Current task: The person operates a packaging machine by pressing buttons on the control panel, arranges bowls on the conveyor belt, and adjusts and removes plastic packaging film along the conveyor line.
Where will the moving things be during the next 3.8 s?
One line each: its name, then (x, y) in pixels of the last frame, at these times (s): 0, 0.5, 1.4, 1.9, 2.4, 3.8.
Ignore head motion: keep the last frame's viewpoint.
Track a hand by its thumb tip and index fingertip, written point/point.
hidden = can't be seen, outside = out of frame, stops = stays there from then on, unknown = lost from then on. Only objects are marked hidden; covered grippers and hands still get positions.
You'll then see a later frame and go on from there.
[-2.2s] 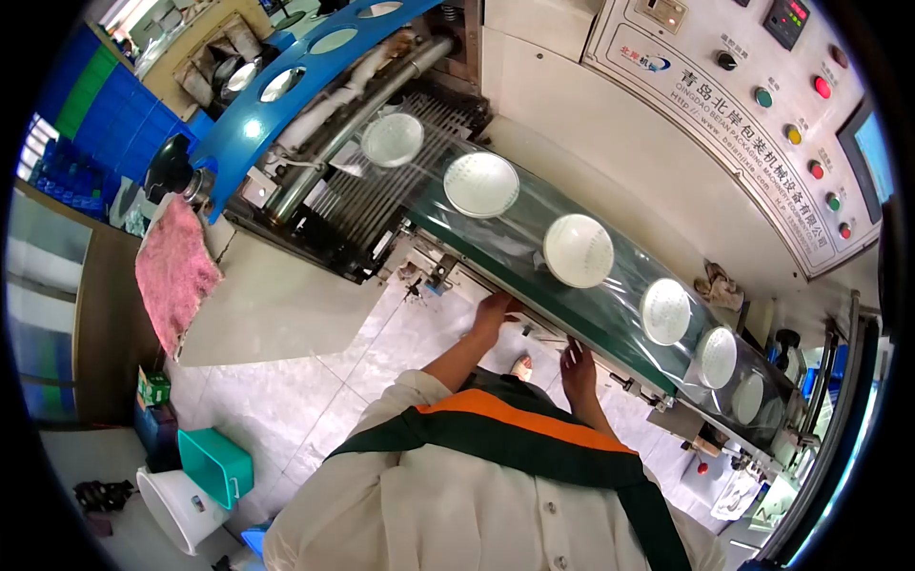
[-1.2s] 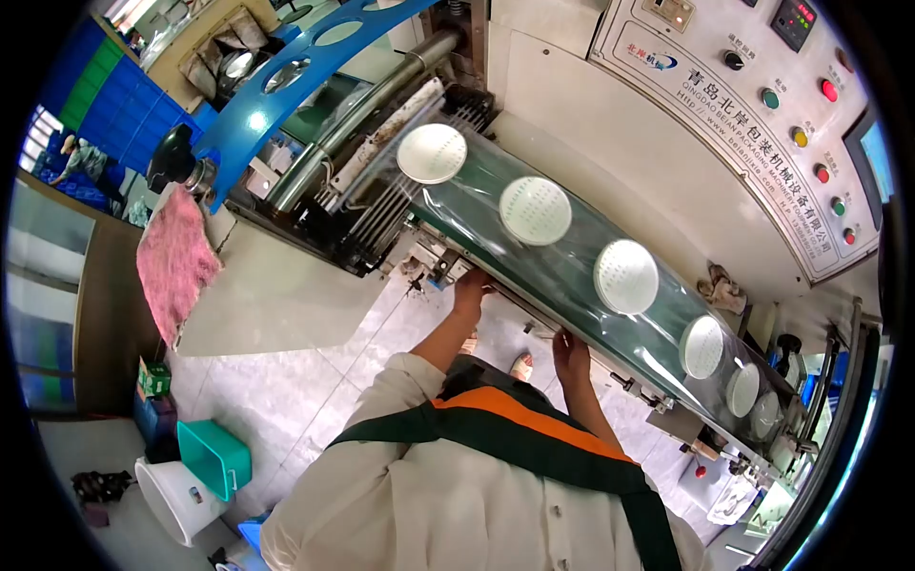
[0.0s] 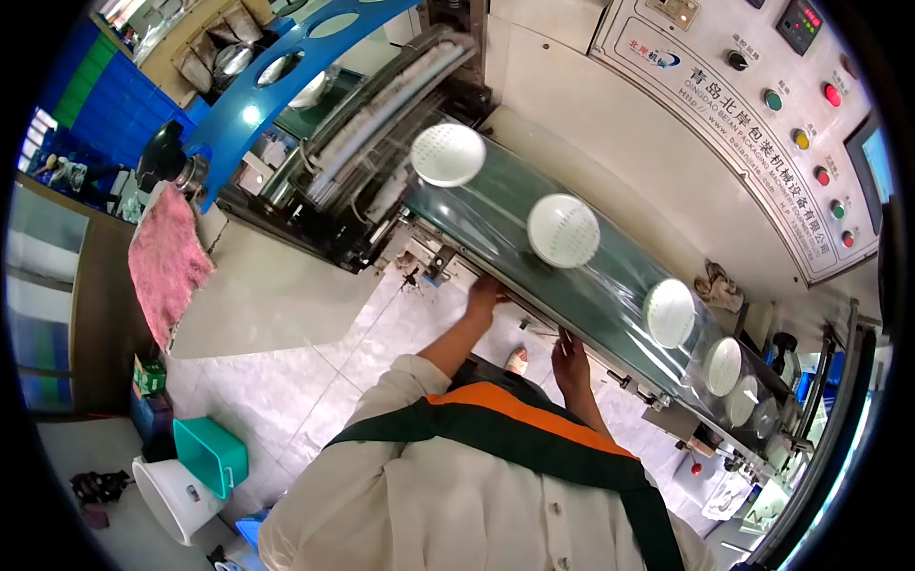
left hand: (503, 278)/(510, 280) (497, 277)/(509, 279) (501, 334)/(498, 336) (492, 278)/(500, 276) (503, 285)/(508, 280) (503, 282)/(509, 284)
right hand: (575, 341)/(573, 330) (589, 339)/(583, 332) (523, 370)/(511, 363) (571, 332)/(564, 326) (586, 337)/(581, 335) (578, 333)/(576, 329)

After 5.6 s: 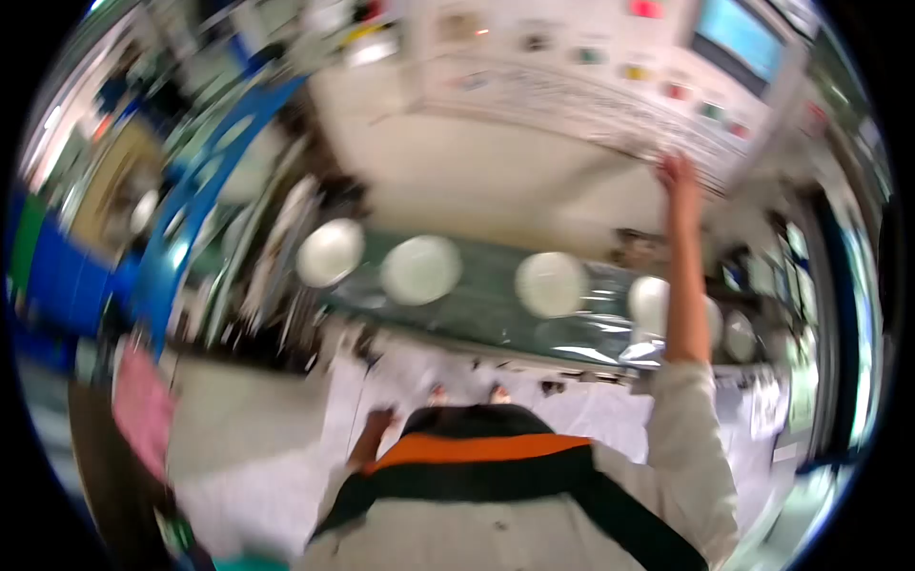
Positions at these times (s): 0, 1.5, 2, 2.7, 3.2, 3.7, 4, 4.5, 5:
left hand: (401, 414)/(397, 409) (388, 423)/(391, 428) (389, 418)/(392, 425) (389, 432)/(392, 437) (395, 412)/(399, 417) (412, 339)/(423, 336) (397, 336)/(406, 332) (417, 348)/(423, 338) (401, 384)/(409, 383)
right hand: (682, 162)/(675, 152) (736, 128)/(731, 127) (736, 129)/(734, 128) (736, 127)/(731, 126) (606, 236)/(597, 235) (493, 350)/(488, 351) (497, 352)/(491, 351) (522, 349)/(517, 347) (686, 176)/(682, 175)

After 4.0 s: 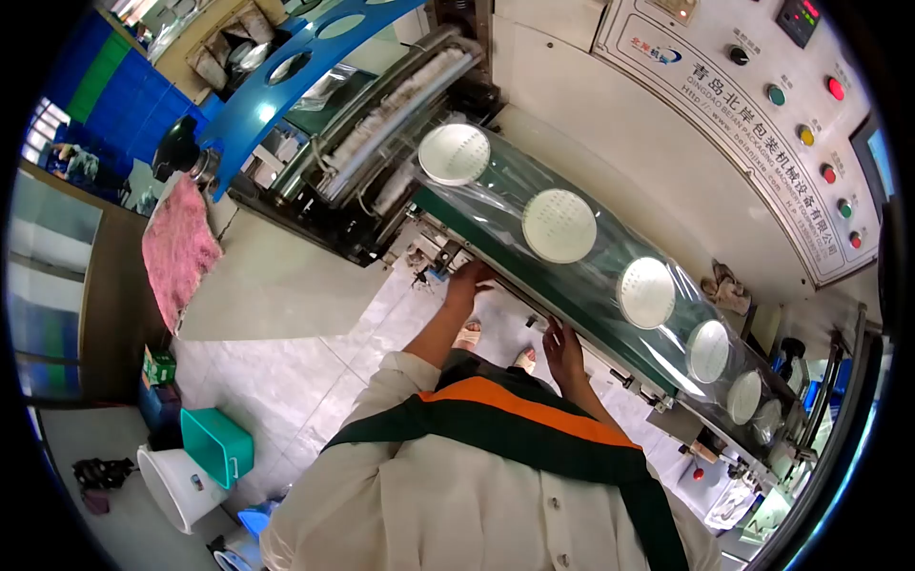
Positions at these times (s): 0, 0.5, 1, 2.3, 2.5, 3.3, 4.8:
left hand: (480, 265)/(489, 265) (494, 285)/(504, 278) (458, 313)/(466, 315) (441, 329)/(447, 329) (447, 325)/(452, 326) (491, 279)/(500, 275) (505, 273)/(512, 276)
right hand: (568, 324)/(562, 320) (590, 333)/(586, 328) (808, 258)/(803, 254) (845, 216)/(842, 212) (824, 238)/(819, 228) (560, 335)/(551, 332) (586, 332)/(583, 329)

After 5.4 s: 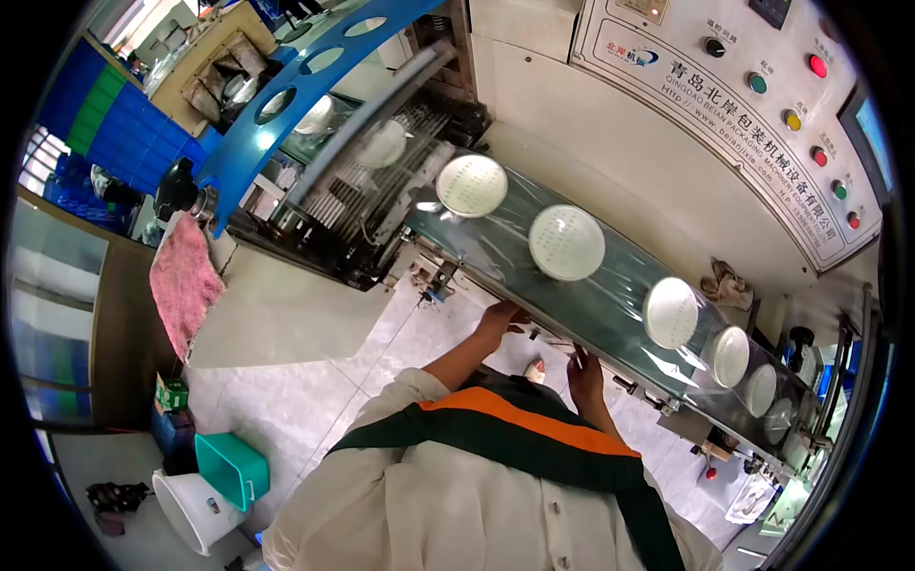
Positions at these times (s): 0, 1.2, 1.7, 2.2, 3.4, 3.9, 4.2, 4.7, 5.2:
left hand: (512, 297)/(520, 304) (513, 299)/(522, 304) (495, 288)/(504, 290) (498, 283)/(507, 288) (520, 300)/(527, 303) (519, 305)/(526, 308) (490, 318)/(494, 322) (428, 376)/(426, 382) (434, 387)/(432, 388)
right hand: (588, 350)/(585, 345) (579, 344)/(572, 338) (574, 337)/(569, 333) (574, 337)/(569, 333) (578, 342)/(575, 338) (584, 346)/(579, 343) (627, 353)/(609, 346) (850, 216)/(841, 215) (852, 222)/(851, 223)

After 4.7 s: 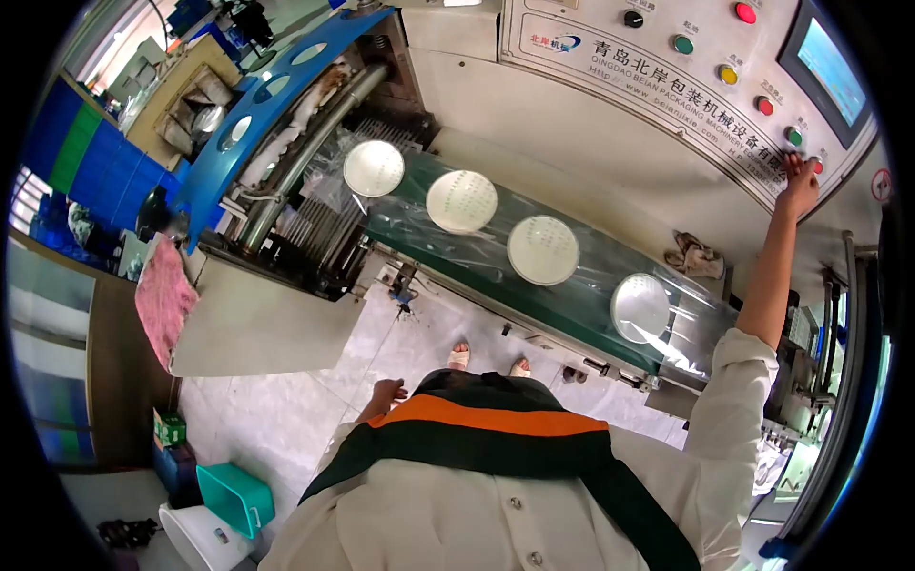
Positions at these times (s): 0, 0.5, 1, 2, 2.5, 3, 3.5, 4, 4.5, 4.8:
clear plastic packaging film: (596, 278) (596, 278) (596, 278) (596, 278) (596, 278) (636, 300) (648, 300) (658, 294) (687, 225) (625, 260)
white bowl: hidden (726, 348) (726, 348) (726, 348) (711, 336) (698, 318) (693, 312) stops
left hand: (403, 379)/(403, 385) (414, 392)/(413, 393) (428, 313)/(429, 315) (492, 316)/(493, 319) unknown
right hand: (811, 162)/(802, 163) (815, 167)/(814, 170) (823, 188)/(825, 188) (738, 362)/(757, 318) (710, 375)/(733, 334) (703, 350)/(720, 325) (730, 341)/(731, 333) (718, 347)/(721, 339) (755, 314)/(765, 303) (698, 362)/(714, 331)

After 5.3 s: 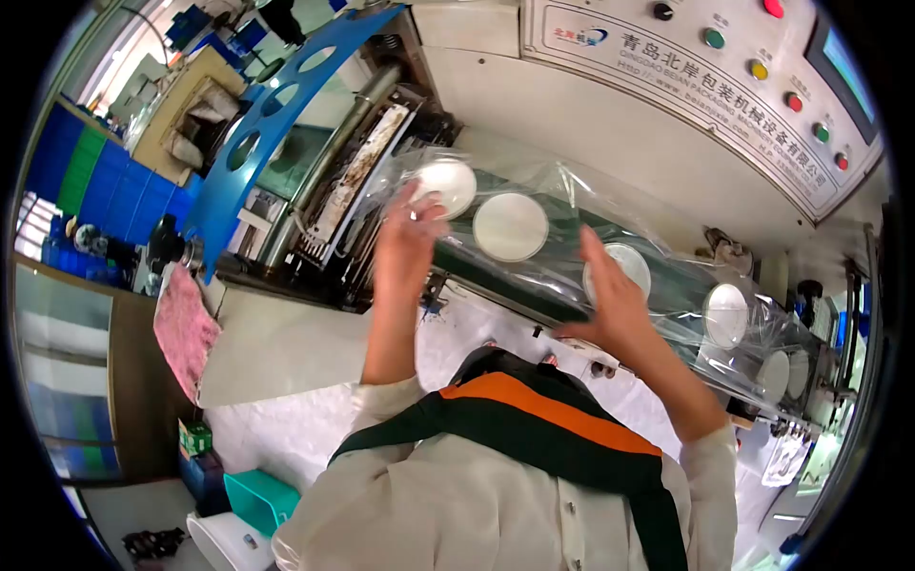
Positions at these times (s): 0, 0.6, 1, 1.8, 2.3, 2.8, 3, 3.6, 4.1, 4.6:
clear plastic packaging film: (586, 221) (803, 306) (766, 347) (848, 338) (859, 330) stops
white bowl: hidden (394, 168) (401, 170) (436, 186) (453, 181) (521, 213) (578, 184) (689, 217) (709, 223) (709, 223)
white bowl: (445, 187) (445, 187) (445, 187) (445, 187) (473, 200) (533, 226) (591, 202) (686, 224) stops
white bowl: (510, 227) (510, 227) (510, 227) (510, 227) (510, 227) (539, 236) (597, 214) (681, 229) (682, 216) (682, 216)
white bowl: (620, 274) (620, 274) (620, 274) (620, 274) (620, 274) (661, 237) (670, 220) stops
white bowl: (726, 314) (726, 314) (726, 314) (726, 314) (670, 286) (671, 230) (678, 212) (677, 221) stops
white bowl: (773, 377) (773, 377) (773, 377) (773, 377) (773, 377) (773, 377) (773, 377) (778, 378) (701, 282) (571, 178)
left hand: (418, 202)/(425, 182) (404, 238)/(395, 229) (395, 178)/(401, 175) (410, 195)/(406, 201) (442, 199)/(451, 201) (510, 221)/(513, 210) (569, 195)/(573, 187) (681, 201)/(678, 181) (687, 257)/(686, 257) (571, 157)/(560, 147)
right hand: (565, 329)/(585, 236) (839, 361)/(844, 363) (707, 420)/(729, 409) (779, 365)/(792, 361) (690, 293)/(697, 282) (692, 244)/(689, 243) (693, 227)/(696, 224) (764, 375)/(779, 371) (681, 321)/(693, 302) (733, 368)/(752, 364)

